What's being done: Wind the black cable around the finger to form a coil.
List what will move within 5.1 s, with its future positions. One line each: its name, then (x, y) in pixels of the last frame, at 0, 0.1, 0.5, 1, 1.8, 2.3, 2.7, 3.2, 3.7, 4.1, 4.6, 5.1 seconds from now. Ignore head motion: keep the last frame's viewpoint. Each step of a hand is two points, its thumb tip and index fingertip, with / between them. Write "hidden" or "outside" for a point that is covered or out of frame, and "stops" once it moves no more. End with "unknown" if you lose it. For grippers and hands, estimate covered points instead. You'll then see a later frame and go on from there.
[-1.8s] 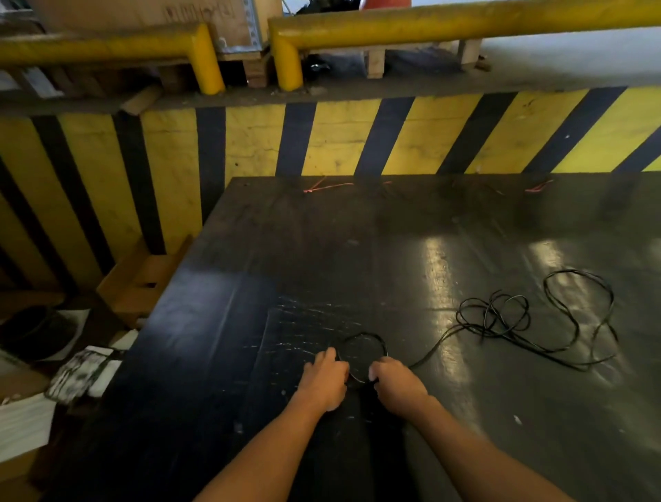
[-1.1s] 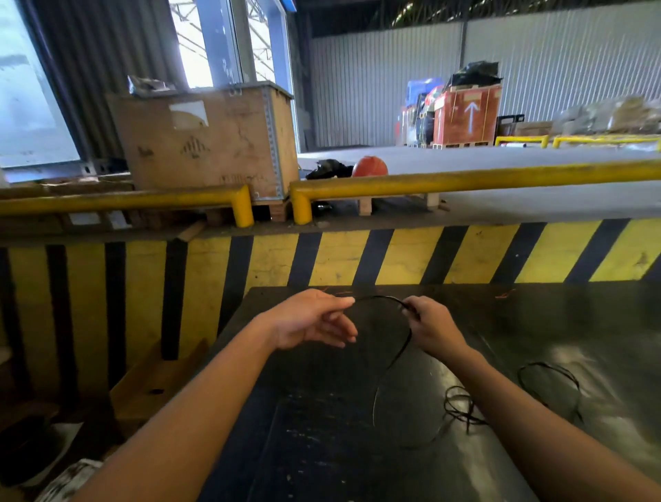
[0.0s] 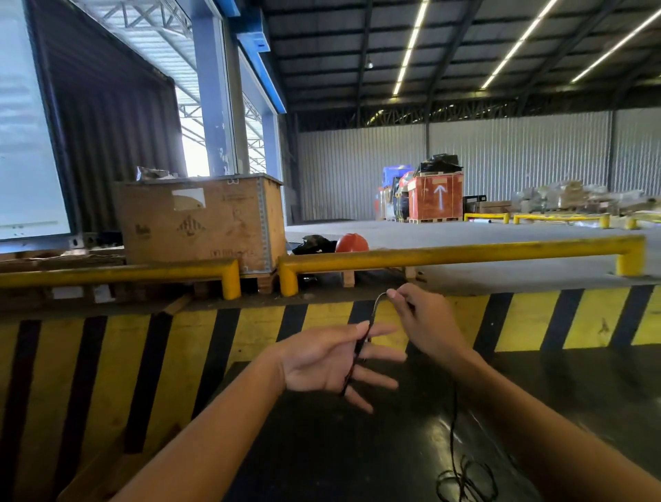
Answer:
black cable: (370, 326) (353, 322) (324, 338) (333, 305) (341, 307) (342, 369) (321, 281) (348, 343) (314, 296) (323, 353) (287, 253) (343, 363)
left hand: (368, 325)/(398, 324) (352, 276)/(380, 267) (305, 302)/(317, 299) (333, 265)/(365, 255) (337, 267)/(366, 254) (355, 345)/(380, 351) (314, 248)/(340, 236) (355, 310)/(388, 312) (322, 268)/(336, 278) (343, 319)/(368, 333) (276, 224)/(289, 216) (357, 328)/(386, 339)
right hand: (390, 295)/(389, 303) (368, 339)/(364, 348) (371, 333)/(380, 344) (331, 374)/(328, 382) (328, 409)/(324, 414) (393, 294)/(393, 301) (339, 392)/(337, 405) (386, 297)/(389, 312) (359, 335)/(356, 356) (364, 303)/(376, 316) (357, 344)/(365, 367) (381, 301)/(393, 312)

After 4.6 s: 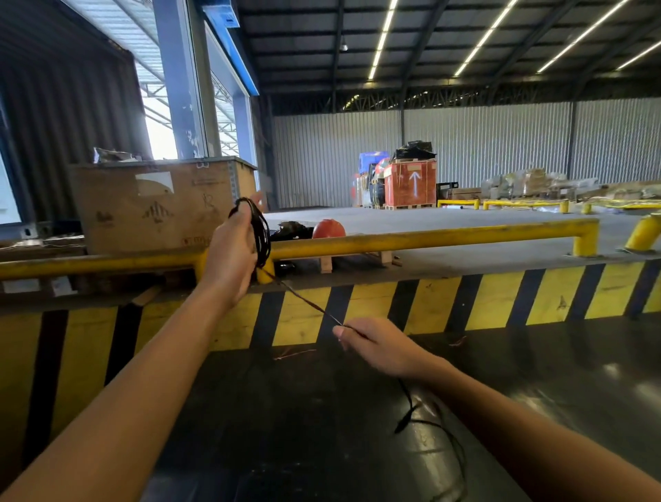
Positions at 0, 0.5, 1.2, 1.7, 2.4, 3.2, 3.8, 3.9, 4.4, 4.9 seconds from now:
black cable: (259, 236) (319, 345) (280, 310) (330, 360) (307, 360) (328, 299) (358, 340) (342, 327) (339, 314) (362, 337)
left hand: (247, 205)/(261, 197) (333, 309)/(362, 320) (290, 279)/(298, 296) (341, 321)/(377, 334) (325, 333)/(336, 347) (339, 290)/(334, 314) (375, 321)/(403, 315) (360, 302)/(386, 297) (334, 276)/(335, 308) (363, 309)/(366, 320)
right hand: (333, 326)/(342, 349) (357, 283)/(369, 294) (357, 315)/(375, 330) (374, 299)/(393, 319) (350, 328)/(359, 343) (327, 392)/(340, 400) (375, 322)/(361, 327) (373, 329)/(361, 337) (363, 324)/(337, 324) (381, 325)/(370, 334)

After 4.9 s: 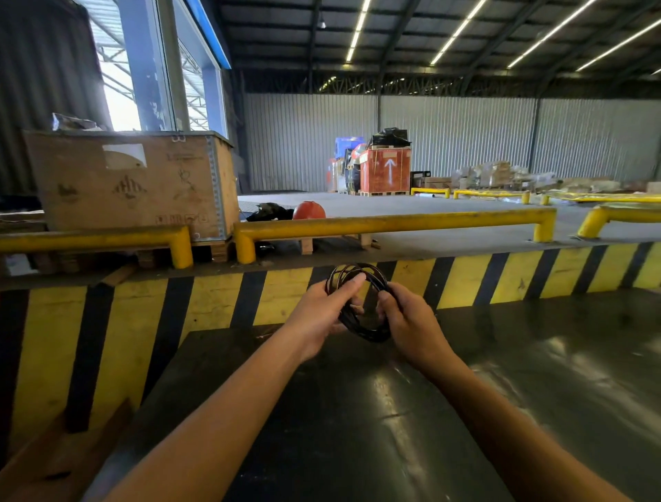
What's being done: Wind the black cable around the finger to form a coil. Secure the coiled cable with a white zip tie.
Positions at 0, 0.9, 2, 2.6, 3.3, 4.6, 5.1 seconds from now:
black cable: (362, 302) (391, 384) outside (375, 343) (382, 327) (390, 316) (392, 310)
black and white cable tie: hidden outside outside (452, 291) (463, 273) (467, 270) (454, 269)
left hand: (363, 276)/(365, 288) (389, 333)/(391, 353) (329, 467)/(330, 469) (392, 307)/(397, 308) (399, 288)/(405, 296) (394, 275)/(395, 272) (390, 270)/(395, 282)
right hand: (379, 292)/(369, 300) (402, 370)/(398, 376) (378, 500)/outside (399, 284)/(395, 277) (406, 283)/(393, 276) (406, 283)/(407, 286) (408, 286)/(413, 277)

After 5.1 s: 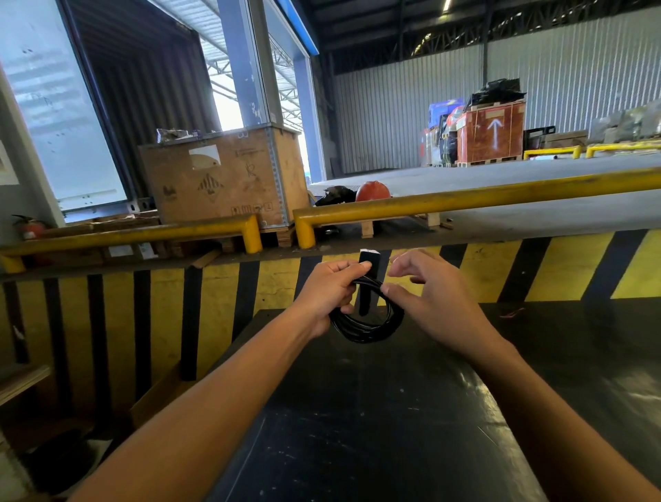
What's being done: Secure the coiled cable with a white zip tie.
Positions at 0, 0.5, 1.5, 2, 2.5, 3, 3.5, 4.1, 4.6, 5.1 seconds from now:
black cable: (367, 311) (370, 314) (384, 330) (381, 349) (380, 486) outside outside (385, 321) (369, 265) (380, 265)
black and white cable tie: (368, 271) (372, 277) (399, 294) (397, 313) (400, 483) outside outside (411, 327) (393, 275) (397, 280)
black and white cable tie: outside outside outside outside outside outside outside (405, 276) (395, 225) (415, 224)
left hand: (370, 263)/(371, 278) (372, 269)/(375, 279) (393, 271)/(386, 306) (389, 288)/(385, 320) (382, 481)/(385, 473) outside outside/(369, 479) (396, 278)/(406, 280) (394, 216)/(397, 234) (406, 221)/(411, 236)
right hand: (381, 284)/(385, 273) (378, 307)/(377, 291) (399, 296)/(402, 291) (396, 314)/(393, 316) (449, 478)/(449, 484) outside outside (408, 257)/(410, 258) (401, 232)/(388, 228) (416, 213)/(414, 227)

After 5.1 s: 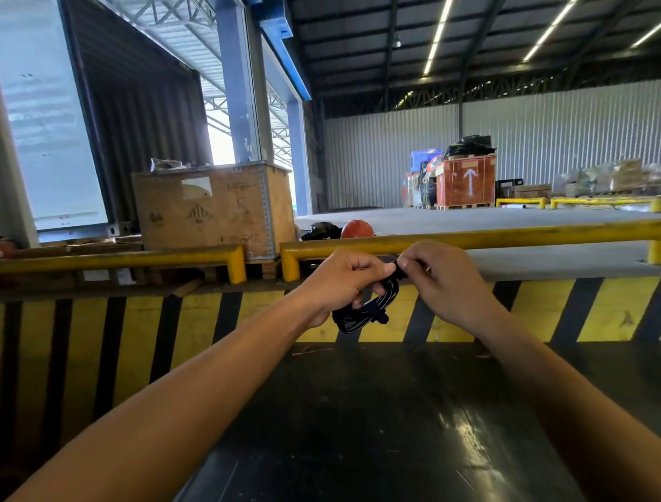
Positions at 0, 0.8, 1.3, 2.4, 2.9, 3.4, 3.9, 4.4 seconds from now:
black cable: (366, 302) (374, 311) (387, 290) (400, 310) (406, 310) (401, 305) (398, 309) (406, 332)
black and white cable tie: (381, 317) (401, 328) (417, 316) (399, 351) (404, 351) (402, 345) (396, 347) (399, 372)
black and white cable tie: (398, 268) (429, 247) (408, 265) (409, 276) (411, 280) (404, 277) (396, 280) (407, 300)
left hand: (391, 264)/(395, 277) (384, 258)/(397, 266) (384, 269)/(390, 272) (388, 295)/(401, 286) (395, 293)/(401, 271) (389, 287)/(396, 271) (387, 290)/(394, 273) (401, 312)/(405, 290)
right hand: (399, 257)/(397, 270) (423, 250)/(416, 250) (410, 262)/(416, 261) (414, 273)/(410, 280) (418, 267)/(401, 270) (404, 317)/(407, 257) (403, 279)/(401, 273) (416, 287)/(418, 279)

